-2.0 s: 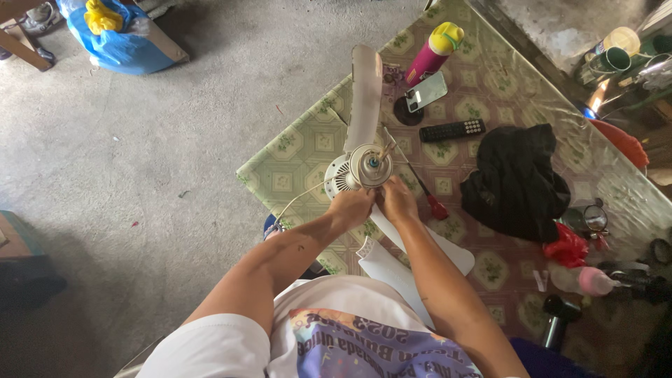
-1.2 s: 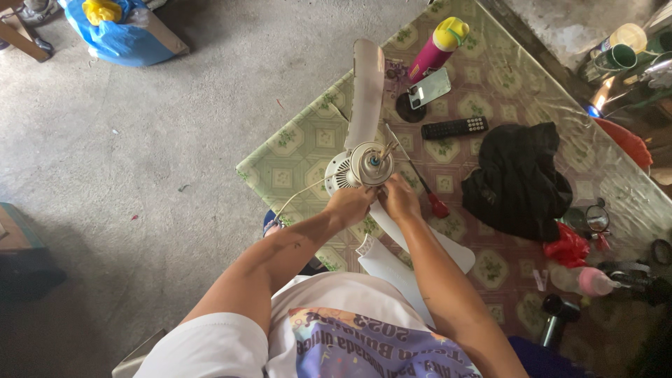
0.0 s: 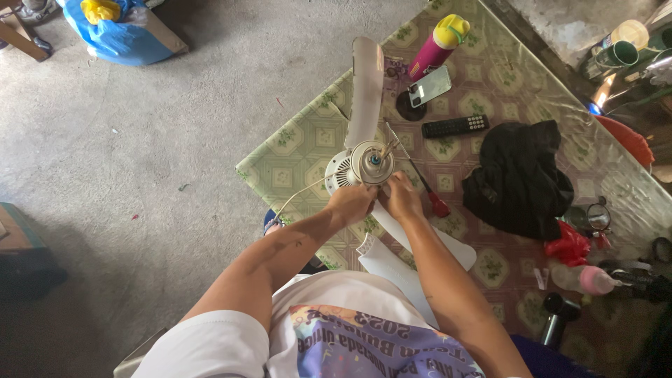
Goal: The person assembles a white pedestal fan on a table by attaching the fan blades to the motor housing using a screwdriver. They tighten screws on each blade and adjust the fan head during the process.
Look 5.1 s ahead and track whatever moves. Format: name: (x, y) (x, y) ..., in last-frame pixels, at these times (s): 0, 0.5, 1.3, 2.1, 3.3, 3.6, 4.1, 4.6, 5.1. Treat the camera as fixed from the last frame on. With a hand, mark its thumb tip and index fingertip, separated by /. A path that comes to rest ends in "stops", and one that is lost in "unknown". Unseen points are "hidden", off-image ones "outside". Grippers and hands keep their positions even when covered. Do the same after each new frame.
left hand: (370, 205)/(367, 196) (369, 204)/(371, 194) (374, 205)/(374, 198) (348, 212)/(346, 202) stops

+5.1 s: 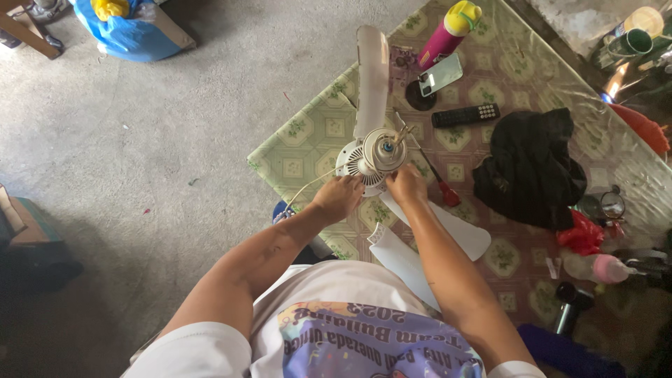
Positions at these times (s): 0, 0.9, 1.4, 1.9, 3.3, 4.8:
right hand: (387, 176)/(394, 178) (388, 175)/(394, 171) (388, 173)/(393, 168) (387, 174)/(393, 163) (388, 174)/(396, 167) (391, 169)/(396, 170)

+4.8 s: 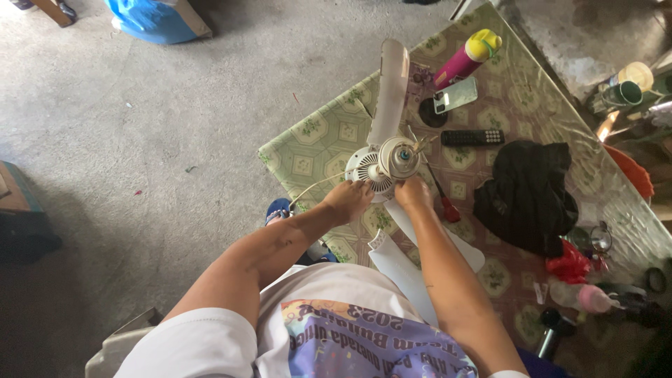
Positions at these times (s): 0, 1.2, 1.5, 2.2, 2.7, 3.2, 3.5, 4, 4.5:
left hand: (366, 204)/(366, 194) (365, 206)/(366, 194) (366, 207)/(365, 196) (367, 205)/(367, 195) (366, 205)/(368, 194) (367, 206)/(368, 193) (366, 206)/(367, 194) (377, 216)/(376, 210) (382, 261)/(387, 254)
right hand: (399, 180)/(404, 182) (394, 185)/(397, 178) (396, 184)/(401, 181) (395, 187)/(400, 178) (395, 186)/(404, 171) (395, 186)/(401, 180) (400, 185)/(407, 183) (391, 216)/(393, 216) (379, 260)/(382, 263)

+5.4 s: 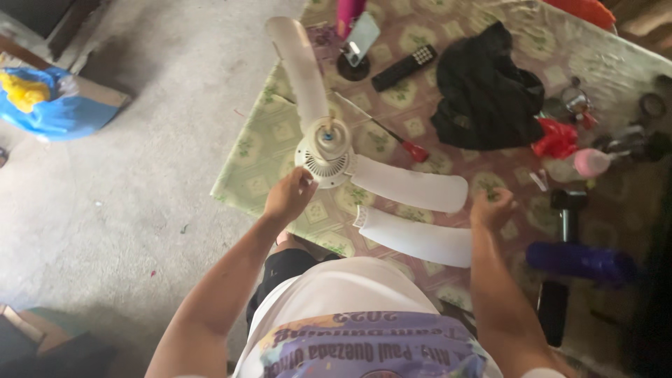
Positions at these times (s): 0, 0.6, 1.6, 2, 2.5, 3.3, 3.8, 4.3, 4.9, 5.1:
white fan with motor housing and blades: (326, 156) (288, 135) (287, 128) (301, 138) (316, 133) (322, 125) (317, 126) (328, 135) stops
red-handled screwdriver: (397, 138) (397, 138) (397, 138) (397, 138) (377, 120) (379, 96) (359, 141) (357, 146) (311, 225) (312, 244)
white power cord with switch: (278, 187) (278, 187) (278, 187) (278, 187) (278, 187) (278, 187) (278, 187) (295, 186) (304, 193) (310, 199)
left hand: (315, 186)/(309, 179) (300, 158)/(297, 133) (278, 158)/(286, 141) (306, 154)/(305, 122) (320, 137)/(321, 132) (326, 124)/(323, 113) (320, 125)/(314, 111) (309, 215)/(307, 213) (326, 225)/(326, 205) (327, 204)/(339, 197)
right hand: (483, 188)/(495, 187) (316, 154)/(342, 111) (323, 150)/(337, 101) (360, 154)/(366, 123) (408, 145)/(414, 126) (417, 125)/(428, 110) (412, 140)/(429, 128) (409, 141)/(427, 133) (354, 236)/(357, 222) (333, 256)/(340, 222)

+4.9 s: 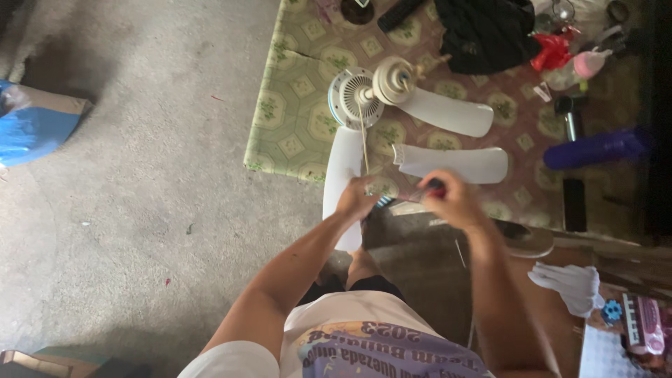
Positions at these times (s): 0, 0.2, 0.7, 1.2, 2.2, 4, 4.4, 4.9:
white fan with motor housing and blades: (361, 98) (361, 98) (361, 98) (361, 98) (361, 98) (361, 98) (361, 98) (381, 108)
red-handled screwdriver: (418, 194) (407, 223) (595, 336) outside hidden outside outside (550, 38)
white power cord with switch: (366, 168) (382, 171) (433, 214) (590, 108) (553, 125) (415, 13) (371, 56) (340, 46)
left hand: (379, 196)/(372, 177) (382, 175)/(387, 166) (366, 145)/(368, 127) (407, 55)/(398, 25) (484, 48)/(488, 30) outside (319, 63)/(316, 61) (380, 118)/(374, 86)
right hand: (429, 198)/(428, 184) (398, 224)/(393, 190) (458, 244)/(431, 220) outside (604, 260)/(576, 230) outside outside (538, 88)/(568, 82)

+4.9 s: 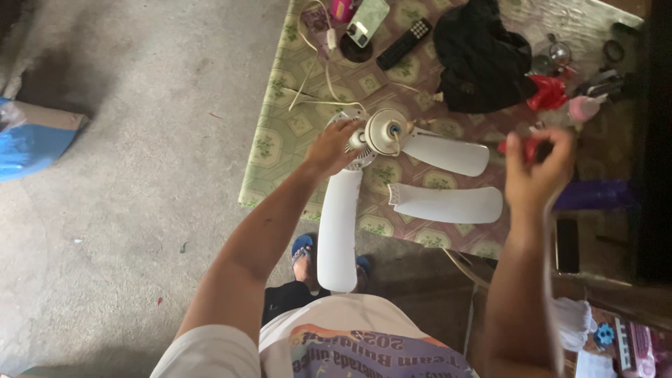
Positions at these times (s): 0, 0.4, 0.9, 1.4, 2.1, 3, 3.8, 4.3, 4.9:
red-handled screwdriver: (502, 146) (471, 195) (452, 178) (444, 173) (410, 166) (415, 145) (420, 155) (419, 161) (417, 164)
left hand: (361, 151)/(356, 119) (370, 143)/(371, 136) (364, 143)/(358, 139) (362, 144)/(359, 137) (363, 145)/(359, 137) (364, 144)/(359, 137) (364, 151)/(362, 140) (363, 154)/(364, 140) (361, 151)/(358, 142)
right hand: (511, 139)/(539, 137) (491, 193)/(512, 191) (465, 175)/(485, 169) (460, 167)/(481, 162) (419, 168)/(429, 153) (426, 129)/(427, 125) (416, 142)/(434, 136) (442, 153)/(427, 136) (438, 167)/(444, 143)

